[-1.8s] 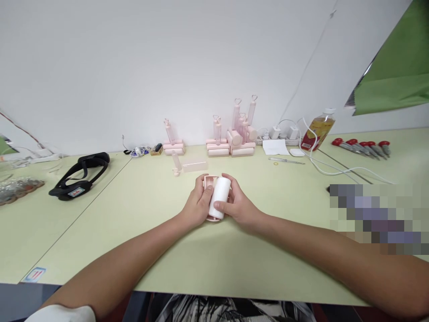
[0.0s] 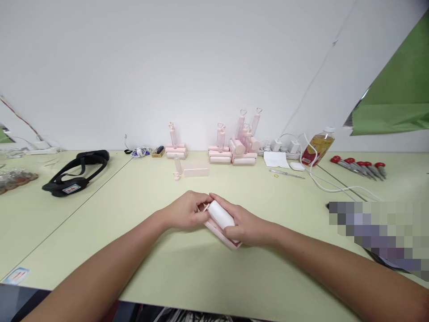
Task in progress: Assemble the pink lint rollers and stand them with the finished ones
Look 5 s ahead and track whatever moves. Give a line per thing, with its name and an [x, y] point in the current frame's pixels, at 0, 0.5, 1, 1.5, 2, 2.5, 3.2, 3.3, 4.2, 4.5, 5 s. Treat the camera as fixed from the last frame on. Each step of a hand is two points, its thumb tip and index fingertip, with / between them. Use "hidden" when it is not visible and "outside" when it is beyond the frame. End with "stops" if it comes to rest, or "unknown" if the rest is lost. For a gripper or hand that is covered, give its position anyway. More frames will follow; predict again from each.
pink lint roller head frame: [219, 231] [217, 233] [217, 232] [217, 228] [218, 232] [217, 235] [218, 239] [219, 238] [220, 222] [222, 205] [227, 201]
white adhesive roll: [223, 218] [221, 220] [221, 219] [221, 216] [222, 221] [223, 220] [222, 223] [223, 224] [228, 213] [230, 201] [233, 197]
left hand: [206, 214]/[215, 214] [205, 217]/[216, 214] [204, 215]/[217, 212] [203, 208]/[210, 207] [202, 211]/[207, 208] [219, 225]/[221, 203] [221, 225]/[226, 209] [221, 225]/[225, 212] [219, 212]/[216, 195] [199, 186]/[195, 179] [183, 159]/[176, 160]
right hand: [228, 233]/[212, 193] [230, 235]/[209, 195] [230, 234]/[205, 198] [225, 229]/[209, 201] [225, 233]/[208, 206] [220, 230]/[209, 198] [220, 236]/[206, 206] [220, 235]/[208, 199] [223, 211]/[214, 189] [225, 198]/[224, 181] [227, 194]/[228, 179]

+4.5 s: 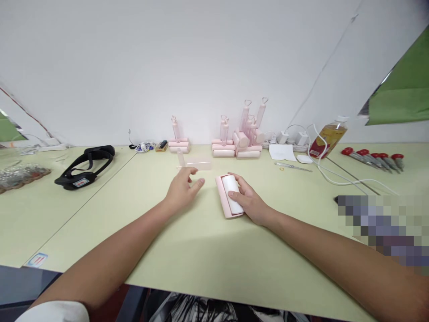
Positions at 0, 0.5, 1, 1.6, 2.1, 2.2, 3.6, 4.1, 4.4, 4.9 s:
pink lint roller head frame: [225, 199] [229, 195] [239, 193] [235, 188] [235, 188] [235, 188] [235, 188] [235, 188] [235, 188] [238, 194]
white adhesive roll: [233, 194] [236, 190] [244, 184] [245, 186] [245, 186] [245, 186] [245, 186] [245, 186] [245, 186] [243, 183]
translucent pink roller handle: [181, 158] [181, 155] [178, 162] [240, 198] [240, 211] [240, 213] [244, 235] [237, 205] [239, 203] [222, 182]
left hand: [202, 180]/[198, 173] [186, 153]/[179, 155] [184, 158]/[181, 167] [223, 182]/[217, 191] [221, 184]/[215, 195] [222, 187]/[217, 197] [220, 204]/[220, 211] [214, 187]/[217, 197] [218, 193]/[222, 197] [220, 193]/[215, 192]
right hand: [227, 191]/[227, 175] [230, 188]/[231, 173] [240, 185]/[240, 172] [227, 205]/[232, 202] [232, 211]/[219, 204] [230, 214]/[219, 209] [230, 236]/[216, 228] [233, 202]/[221, 200] [233, 197]/[223, 194] [241, 185]/[242, 171]

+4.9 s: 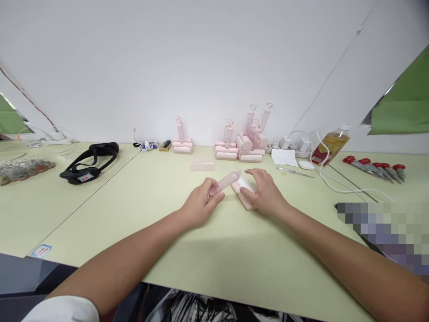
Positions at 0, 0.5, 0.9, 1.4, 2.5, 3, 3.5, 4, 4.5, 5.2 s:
pink lint roller head frame: [241, 195] [246, 181] [249, 185] [249, 187] [242, 193] [242, 169] [251, 172] [238, 181] [238, 180] [244, 176]
white adhesive roll: [246, 185] [255, 180] [255, 184] [254, 185] [248, 190] [242, 160] [247, 165] [231, 173] [230, 174] hidden
translucent pink roller handle: [226, 182] [228, 188] [231, 190] [233, 190] [227, 195] [231, 182] [252, 194] [251, 203] [252, 203] [253, 197]
pink heart-loop handle cap: [210, 194] hidden hidden hidden hidden hidden [254, 214] [262, 219] [263, 219] [263, 214]
translucent pink roller cover: [202, 166] [202, 166] [202, 166] [202, 166] [202, 166] [202, 166] [206, 166] [214, 165] [223, 165] [236, 168]
left hand: [223, 193]/[218, 193] [224, 198]/[218, 195] [221, 195]/[219, 202] [223, 196]/[221, 200] [220, 198]/[219, 200] [227, 186]/[228, 193] [206, 174]/[203, 164] [206, 168]/[205, 163] [216, 172]/[216, 166] [229, 190]/[226, 168]
right hand: [243, 188]/[245, 174] [253, 182]/[249, 176] [251, 182]/[247, 179] [249, 183]/[246, 179] [238, 190]/[239, 184] [251, 176]/[238, 174] [238, 182]/[239, 186] [233, 191]/[233, 194] [231, 192]/[233, 195] [236, 182]/[234, 189]

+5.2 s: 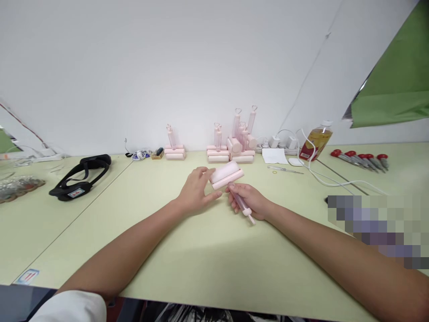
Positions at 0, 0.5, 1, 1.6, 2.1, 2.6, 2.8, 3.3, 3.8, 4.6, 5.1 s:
pink lint roller head frame: [228, 180] [229, 177] [193, 174] [176, 157] [181, 158] [168, 158] stops
translucent pink roller handle: [239, 199] [236, 193] [189, 162] [171, 144] [171, 138] [169, 142] stops
pink heart-loop handle cap: [249, 216] [242, 206] [187, 150] [169, 131] [169, 131] [166, 133] stops
translucent pink roller cover: [225, 172] [226, 171] [194, 168] [178, 155] hidden hidden hidden hidden hidden hidden hidden
pink lint roller with heart-loop handle: [236, 130] [236, 130] [236, 130] [236, 130] [236, 130] [236, 130] [236, 130] [236, 130] [236, 129] [225, 171] [209, 192]
translucent pink roller cover: hidden hidden hidden hidden hidden hidden hidden hidden [235, 148] [240, 175] [222, 184]
white adhesive roll: hidden hidden hidden hidden hidden hidden hidden hidden hidden [237, 175] [221, 186]
left hand: [220, 193]/[216, 171] [237, 203]/[240, 198] [188, 158]/[190, 155] [171, 142]/[172, 137] [178, 151]/[180, 143] [188, 158]/[189, 157] [187, 159]/[188, 158] [212, 145]/[214, 140] [241, 114]/[241, 106] [201, 163]/[201, 163] [200, 199]/[201, 193]
right hand: [227, 185]/[226, 192] [230, 181]/[229, 192] [228, 185]/[224, 191] [226, 189]/[224, 193] [224, 191]/[224, 194] [223, 195]/[222, 197] [224, 195]/[222, 198] [222, 196]/[221, 198] [222, 198]/[221, 199] [247, 171]/[232, 178] [225, 189]/[221, 187]

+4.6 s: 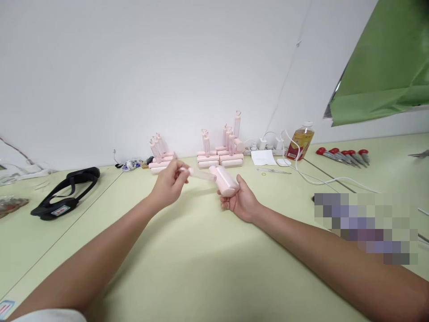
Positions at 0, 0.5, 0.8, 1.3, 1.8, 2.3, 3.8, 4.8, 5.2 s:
pink lint roller with heart-loop handle: [212, 177] [197, 200] [198, 196] [193, 194] [185, 185] [184, 184] [206, 214] [217, 234] [214, 233]
translucent pink roller cover: [227, 181] [211, 190] [211, 190] [211, 189] [221, 178] [231, 180] [235, 176] stops
white adhesive roll: [225, 181] [211, 192] [211, 190] [207, 190] [197, 180] [196, 179] [216, 199] [215, 211] [212, 210]
left hand: [187, 171]/[188, 171] [190, 207]/[192, 201] [186, 203]/[188, 199] [181, 198]/[184, 194] [173, 192]/[176, 189] [173, 191]/[174, 187] [197, 222]/[195, 225] [204, 235]/[197, 213] [201, 232]/[193, 211]
right hand: [235, 175]/[222, 184] [214, 196]/[211, 193] [214, 194]/[213, 190] [215, 193]/[215, 187] [224, 185]/[228, 178] [244, 176]/[241, 174] [214, 197]/[214, 186] [214, 217]/[208, 206] [211, 214]/[205, 204]

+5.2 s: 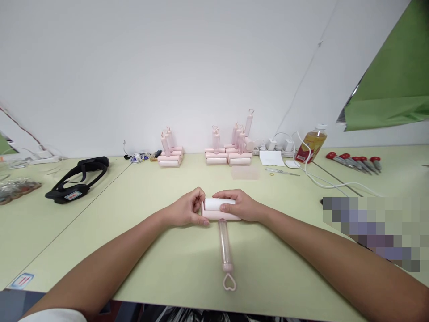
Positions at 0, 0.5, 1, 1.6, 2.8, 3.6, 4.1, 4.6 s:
white adhesive roll: [220, 205] [218, 202] [218, 195] [226, 184] [215, 198] [216, 199] [214, 198] [211, 193]
left hand: [209, 225]/[201, 205] [206, 219]/[200, 201] [207, 216]/[200, 199] [205, 216]/[201, 202] [203, 204]/[210, 191] [201, 203]/[208, 195] [197, 203]/[205, 194] [193, 199]/[199, 191]
right hand: [219, 208]/[213, 199] [217, 206]/[210, 198] [217, 197]/[214, 191] [229, 187]/[226, 177] [228, 198]/[217, 193] [229, 197]/[226, 194] [230, 197]/[227, 190] [228, 194]/[224, 188]

